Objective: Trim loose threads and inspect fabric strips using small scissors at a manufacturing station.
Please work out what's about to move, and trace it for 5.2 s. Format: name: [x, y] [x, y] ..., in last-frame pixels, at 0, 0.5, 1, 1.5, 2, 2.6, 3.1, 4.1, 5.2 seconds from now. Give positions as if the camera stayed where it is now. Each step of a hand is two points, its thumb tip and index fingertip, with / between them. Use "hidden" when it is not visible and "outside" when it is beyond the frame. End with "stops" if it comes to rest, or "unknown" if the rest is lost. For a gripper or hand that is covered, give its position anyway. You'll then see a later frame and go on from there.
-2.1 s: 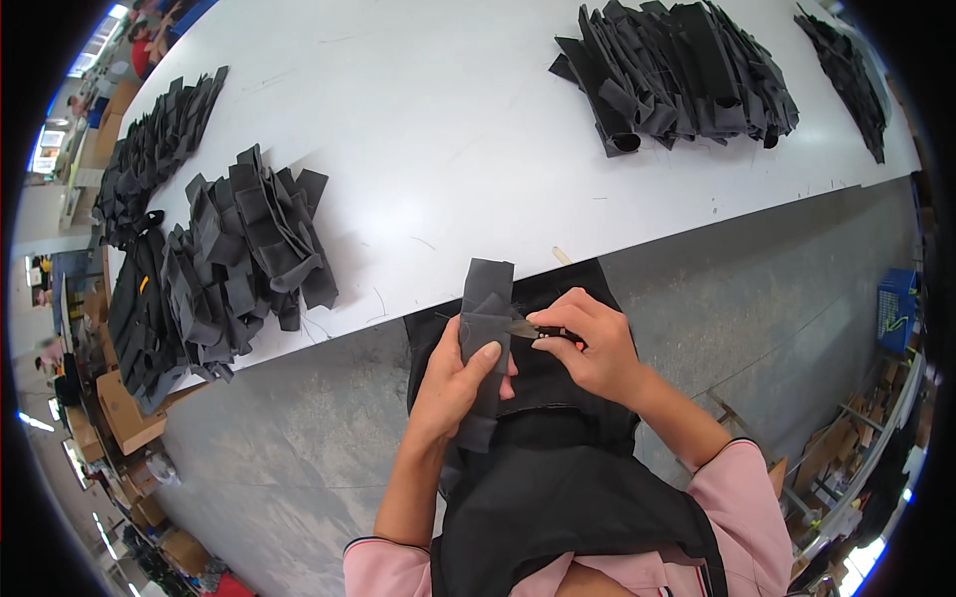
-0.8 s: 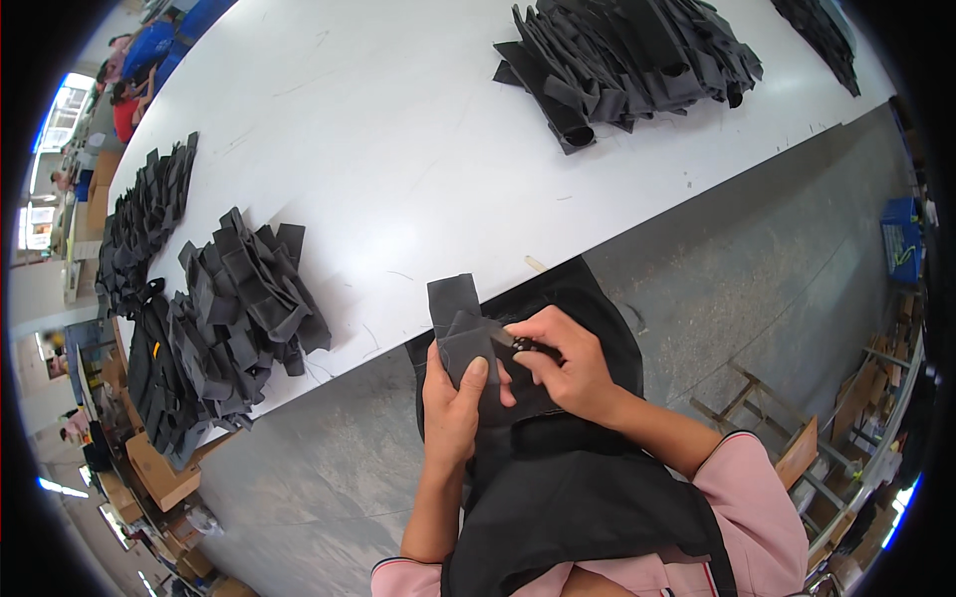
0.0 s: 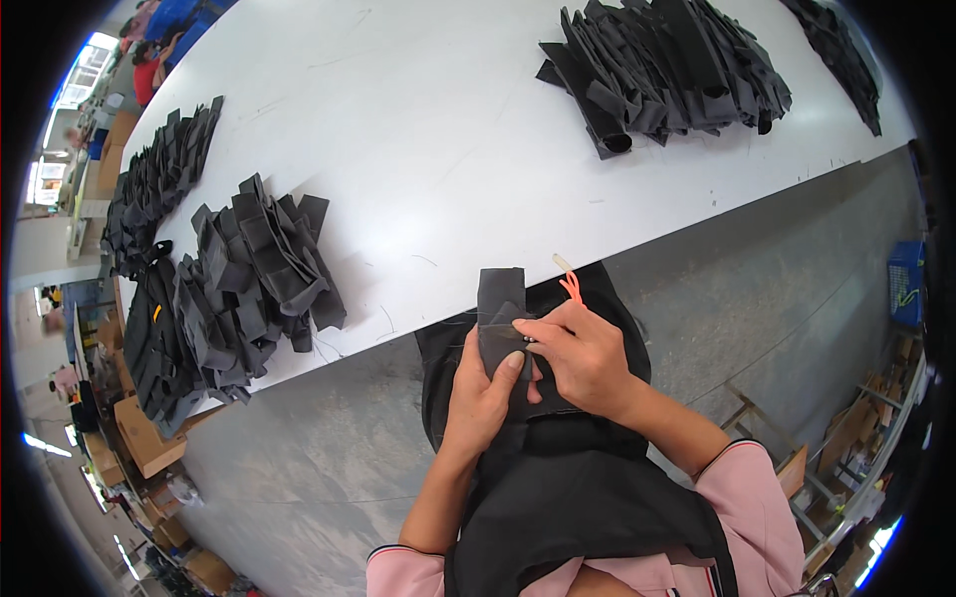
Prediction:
dark gray fabric strip: [502, 343] [501, 360] [499, 344] [500, 338] [500, 339] [499, 339] [506, 341] [497, 340] [483, 330]
small thread snips with orange loop: [532, 337] [544, 334] [555, 356] [555, 312] [553, 310] [553, 309] [535, 315] [577, 332] [548, 364]
left hand: [521, 349]/[515, 335] [515, 357]/[512, 340] [510, 348]/[505, 333] [513, 351]/[508, 327] [514, 352]/[507, 326] [513, 349]/[505, 324] [520, 355]/[509, 317] [511, 346]/[508, 332] [493, 354]/[492, 323]
right hand: [541, 343]/[527, 325] [520, 347]/[523, 337] [533, 350]/[530, 339] [554, 323]/[556, 297] [555, 319]/[554, 297] [552, 316]/[553, 296] [541, 319]/[532, 297] [574, 338]/[572, 315] [552, 368]/[554, 344]

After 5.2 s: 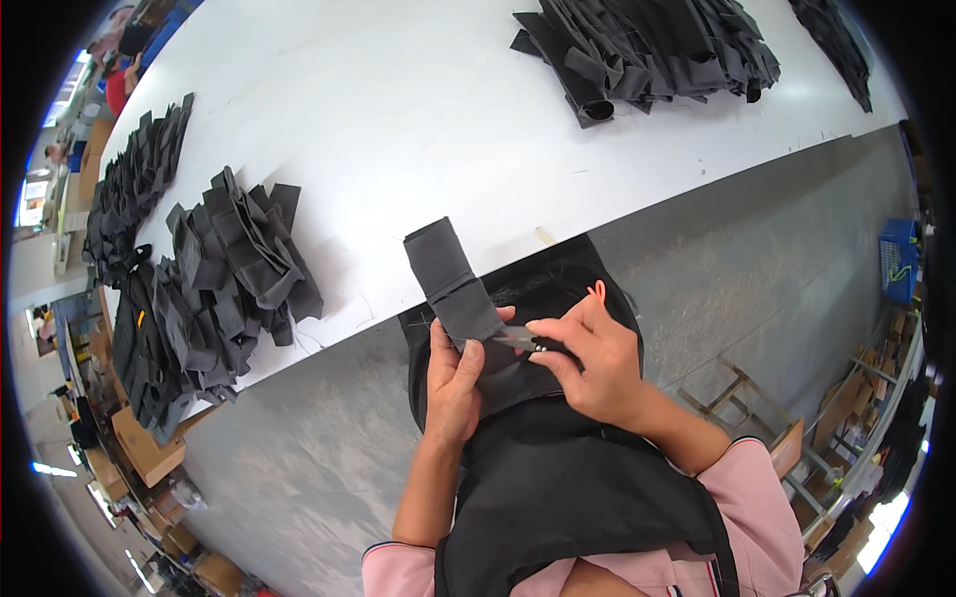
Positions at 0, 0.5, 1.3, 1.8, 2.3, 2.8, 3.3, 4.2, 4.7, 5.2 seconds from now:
dark gray fabric strip: [465, 310] [461, 311] [487, 330] [495, 354] [495, 364] [494, 341] [438, 289] [427, 291] [440, 286] [450, 292]
small thread snips with orange loop: [535, 345] [526, 338] [513, 340] [519, 352] [516, 361] [511, 344] [525, 375] [526, 371] [504, 381] [515, 381]
left hand: [476, 336]/[474, 303] [474, 334]/[470, 303] [486, 351]/[485, 313] [493, 371]/[500, 335] [499, 381]/[508, 346] [490, 358]/[497, 326] [429, 292]/[439, 273] [414, 290]/[425, 276] [429, 291]/[445, 275] [434, 290]/[450, 277]
right hand: [539, 348]/[540, 323] [529, 347]/[526, 323] [525, 349]/[513, 330] [533, 360]/[516, 340] [530, 364]/[513, 348] [525, 350]/[511, 334] [531, 382]/[521, 362] [532, 376]/[522, 357] [516, 386]/[501, 369] [524, 389]/[509, 374]

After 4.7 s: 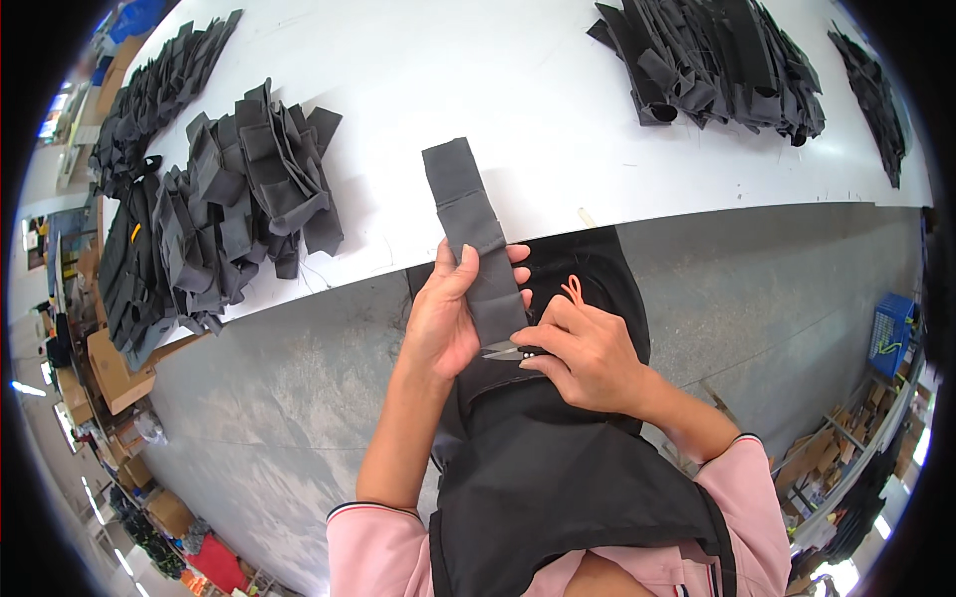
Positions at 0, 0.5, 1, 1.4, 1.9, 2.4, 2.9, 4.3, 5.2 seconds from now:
dark gray fabric strip: [476, 242] [485, 250] [456, 255] [460, 258] [474, 260] [476, 254] [474, 252] [488, 249] [487, 259]
small thread snips with orange loop: [524, 352] [536, 353] [557, 332] [560, 330] [530, 383] [563, 317] [554, 322] [545, 317] [555, 327]
left hand: [466, 244]/[483, 232] [471, 244]/[487, 235] [430, 244]/[454, 231] [436, 249]/[467, 232] [454, 235]/[464, 224] [456, 235]/[471, 228] [461, 237]/[472, 230] [487, 242]/[481, 218] [483, 250]/[487, 237]
right hand: [534, 360]/[526, 339] [543, 364]/[533, 344] [549, 342]/[553, 318] [547, 346]/[552, 318] [535, 361]/[527, 356] [552, 327]/[563, 295] [557, 334]/[554, 302] [554, 324]/[539, 307] [557, 336]/[553, 309]

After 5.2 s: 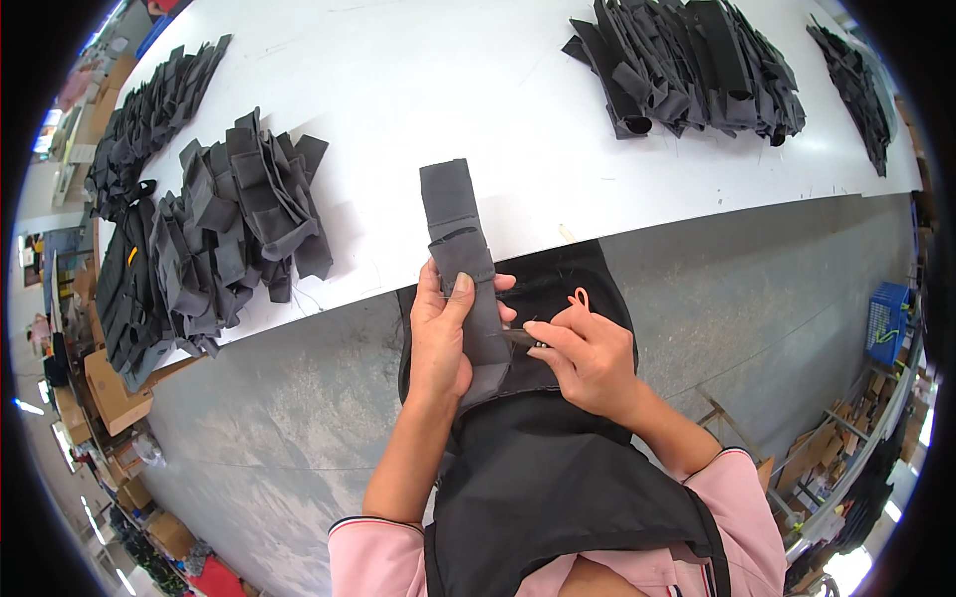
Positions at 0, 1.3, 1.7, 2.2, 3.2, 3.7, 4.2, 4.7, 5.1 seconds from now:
dark gray fabric strip: [469, 279] [464, 277] [465, 277] [463, 278] [452, 273] [462, 272] [500, 297] [515, 324] [492, 354]
small thread snips with orange loop: [538, 342] [535, 358] [539, 348] [579, 304] [515, 338] [513, 348] [528, 312] [552, 244] [560, 286]
left hand: [465, 270]/[468, 257] [459, 270]/[465, 258] [460, 271]/[463, 258] [459, 275]/[463, 260] [438, 265]/[453, 249] [444, 266]/[467, 254] [503, 338]/[492, 270] [531, 352]/[507, 326] [517, 350]/[498, 320]
right hand: [540, 350]/[534, 324] [519, 358]/[511, 340] [514, 355]/[514, 352] [558, 327]/[569, 338] [517, 349]/[519, 323] [522, 354]/[517, 336] [524, 315]/[506, 281] [529, 248]/[532, 260] [542, 290]/[543, 277]

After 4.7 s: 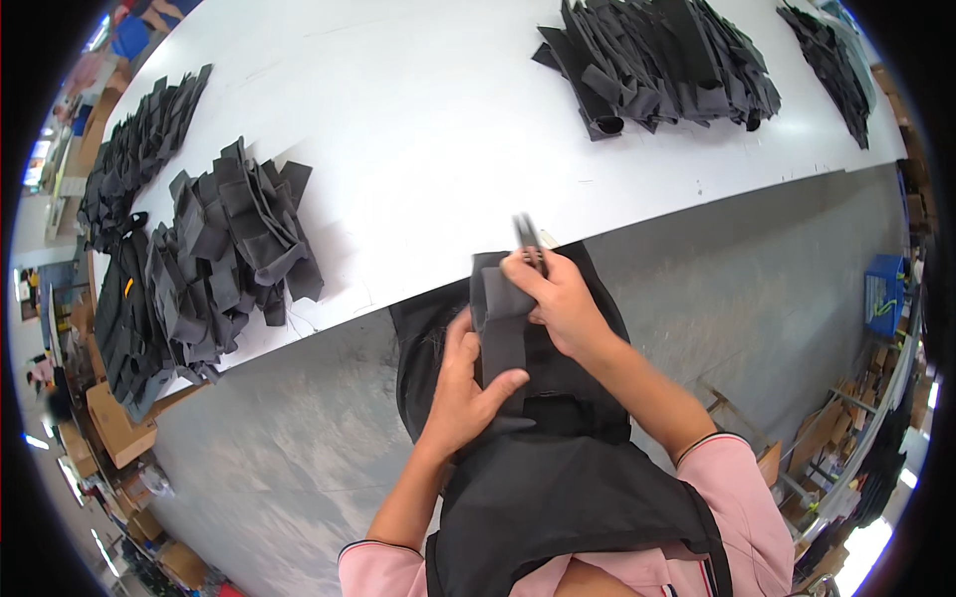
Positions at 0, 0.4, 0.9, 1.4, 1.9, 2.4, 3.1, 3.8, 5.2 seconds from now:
dark gray fabric strip: [502, 331] [482, 362] [486, 356] [491, 354] [495, 351] [475, 303] [491, 322] [484, 330] [490, 316]
small thread snips with orange loop: [532, 251] [544, 291] [541, 337] [531, 343] [528, 341] [518, 386] [551, 372] [543, 326] [522, 328]
left hand: [520, 357]/[495, 335] [506, 356]/[486, 329] [507, 382]/[495, 325] [521, 386]/[502, 330] [522, 374]/[509, 329] [426, 248]/[471, 255] [530, 366]/[507, 303] [478, 325]/[479, 332] [504, 333]/[499, 342]
right hand: [510, 256]/[514, 268] [527, 296]/[527, 284] [540, 348]/[536, 326] [535, 354]/[528, 328] [535, 344]/[532, 327] [524, 368]/[495, 355] [527, 353]/[511, 339] [543, 333]/[544, 306] [527, 335]/[522, 312]

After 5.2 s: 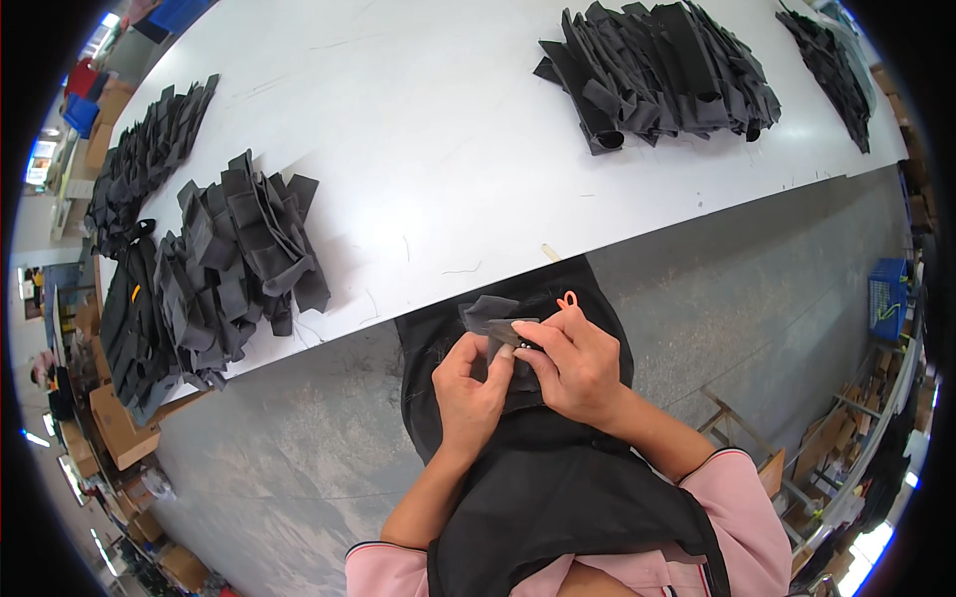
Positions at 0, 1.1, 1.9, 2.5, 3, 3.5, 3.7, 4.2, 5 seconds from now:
dark gray fabric strip: [493, 328] [516, 368] [489, 360] [493, 360] [495, 358] [496, 363] [498, 366] stops
small thread snips with orange loop: [524, 340] [530, 328] [552, 369] [546, 371] [552, 368] [550, 361] [547, 363] [556, 363] [541, 381]
left hand: [507, 345]/[502, 353] [491, 340]/[502, 336] [474, 329]/[489, 327] [478, 329]/[494, 331] [480, 329]/[493, 338] [488, 335]/[491, 352] [492, 337]/[499, 348] [495, 334]/[510, 334] [493, 336]/[507, 338]
right hand: [529, 347]/[523, 324] [507, 339]/[516, 335] [553, 383]/[547, 358] [549, 373]/[545, 355] [556, 374]/[553, 357] [555, 376]/[547, 353] [556, 376]/[544, 356] [557, 377]/[546, 362] [552, 388]/[543, 373]

